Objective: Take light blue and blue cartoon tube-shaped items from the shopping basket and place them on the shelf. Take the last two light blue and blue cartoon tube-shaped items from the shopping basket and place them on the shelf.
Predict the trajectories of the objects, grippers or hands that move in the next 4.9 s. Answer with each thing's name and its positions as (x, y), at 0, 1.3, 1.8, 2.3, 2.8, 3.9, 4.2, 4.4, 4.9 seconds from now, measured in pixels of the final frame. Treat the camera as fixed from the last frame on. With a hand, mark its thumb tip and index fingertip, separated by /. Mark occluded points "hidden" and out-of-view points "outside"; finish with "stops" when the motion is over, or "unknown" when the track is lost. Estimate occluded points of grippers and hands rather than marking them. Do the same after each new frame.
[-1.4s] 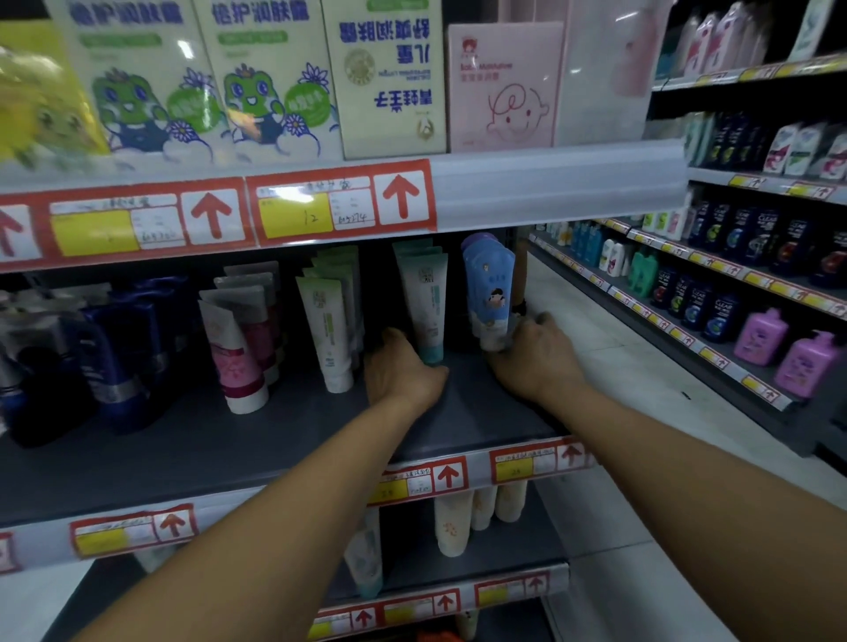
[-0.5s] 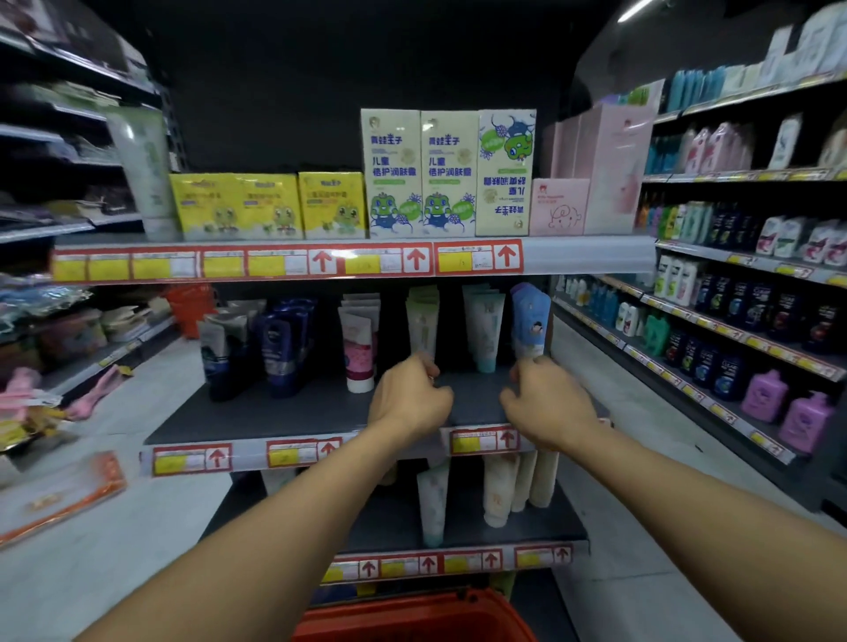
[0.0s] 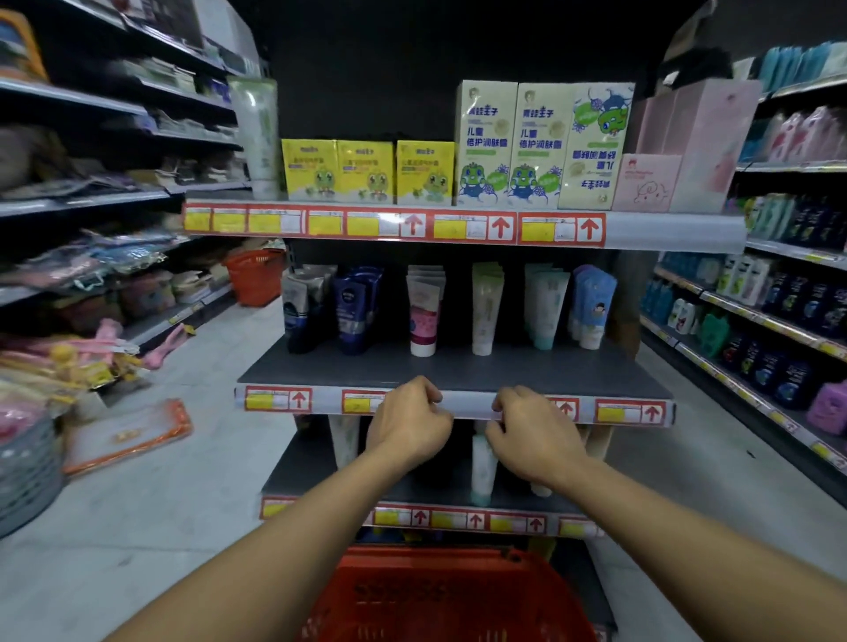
pale teal tube: hidden outside outside outside (425, 622) (571, 417) (590, 349) (587, 326) (579, 328)
blue cartoon tube: hidden outside outside outside (463, 625) (609, 425) (640, 359) (636, 336) (629, 335)
left hand: (444, 408)/(441, 397) outside outside outside outside (583, 447)/(554, 428) (600, 379)/(570, 360) (597, 353)/(565, 336) (600, 360)/(560, 340)

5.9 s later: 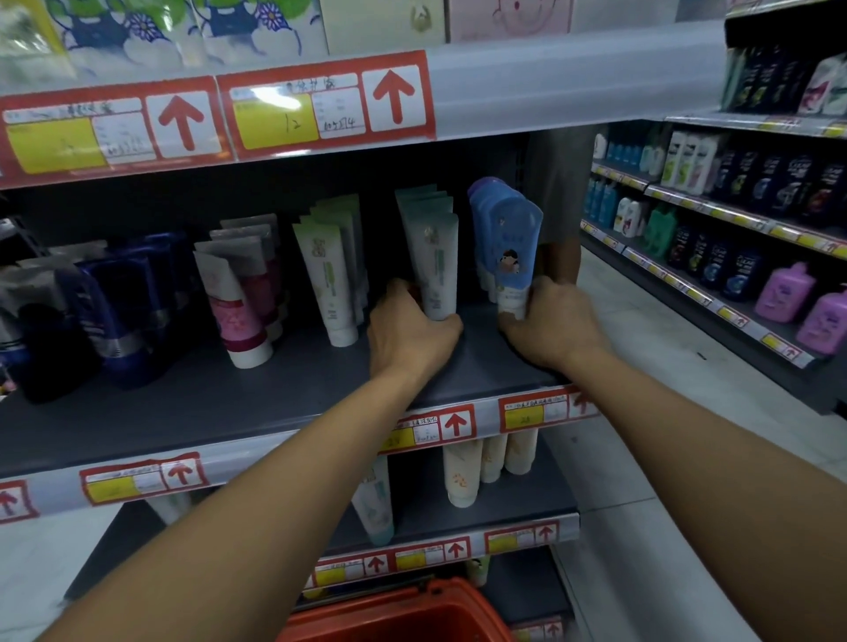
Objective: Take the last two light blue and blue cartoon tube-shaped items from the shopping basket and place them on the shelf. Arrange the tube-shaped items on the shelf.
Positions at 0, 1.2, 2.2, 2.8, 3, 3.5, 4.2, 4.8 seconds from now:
silver and dark Softto tube: (19, 351) (19, 351) (19, 351) (19, 351) (19, 351) (19, 351) (19, 335) (20, 334)
left hand: (455, 312)/(419, 293) (456, 309)/(411, 289) (276, 356)/(281, 335) outside outside (31, 379)/outside (53, 377)/(6, 373) (52, 373)/(6, 369)
right hand: (501, 313)/(528, 298) (490, 313)/(523, 296) (388, 347)/(392, 344) (109, 413)/(130, 399) (85, 402)/(120, 376) (72, 388)/(160, 340) (93, 381)/(149, 351) (101, 379)/(156, 350)

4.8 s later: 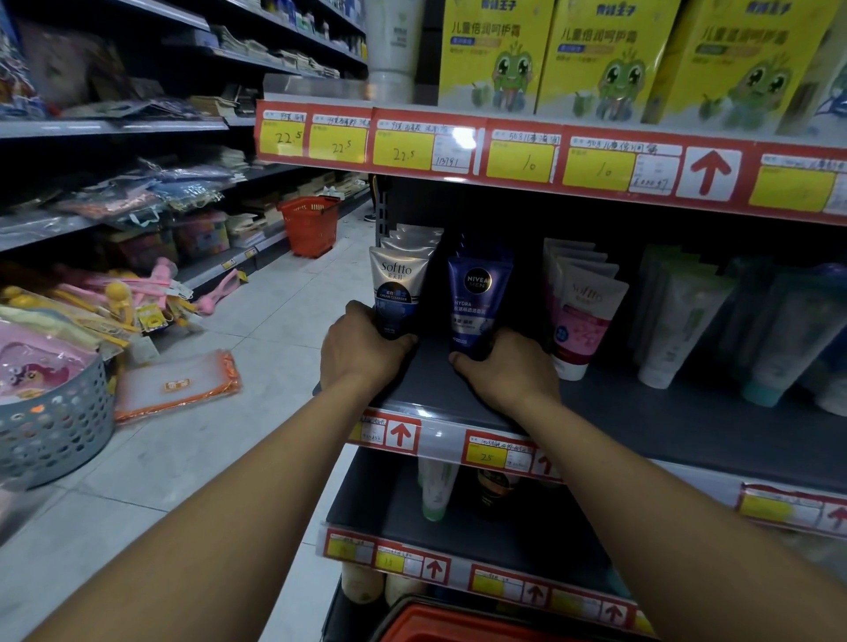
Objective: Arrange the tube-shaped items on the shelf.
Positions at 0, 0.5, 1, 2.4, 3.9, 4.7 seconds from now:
left hand: (417, 331)/(372, 316) (419, 336)/(361, 300) (427, 353)/(430, 346) (597, 352)/(560, 340) (604, 363)/(560, 343) (751, 403)/(758, 398)
right hand: (451, 350)/(481, 336) (449, 355)/(481, 338) (506, 367)/(509, 377) (650, 373)/(687, 373) (668, 371)/(693, 372) (846, 382)/(846, 387)

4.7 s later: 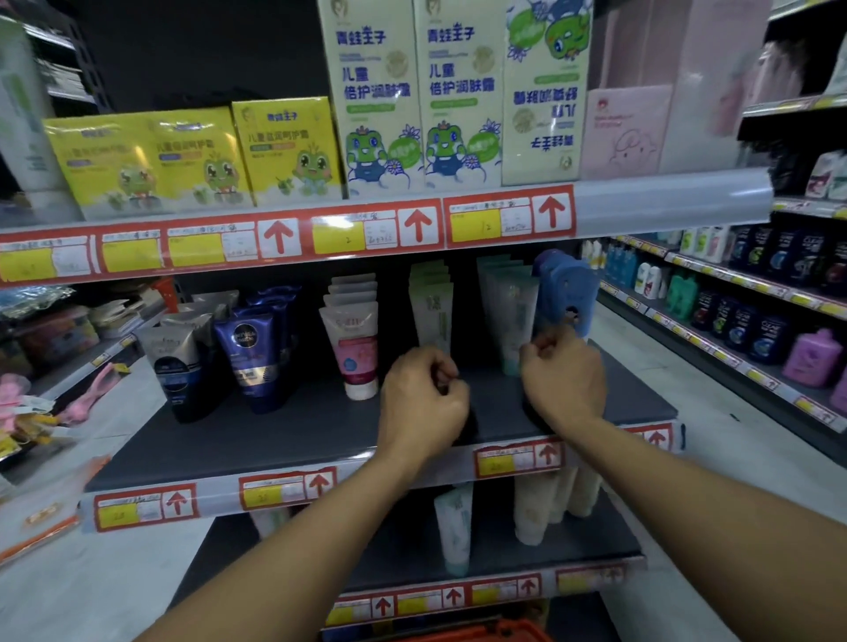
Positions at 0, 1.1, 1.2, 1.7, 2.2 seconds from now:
left hand: (455, 385)/(455, 380) (534, 360)/(497, 350) (539, 362)/(498, 351) (534, 360)/(499, 349) (532, 358)/(496, 346)
right hand: (533, 346)/(535, 350) (565, 355)/(591, 350) (564, 356)/(594, 349) stops

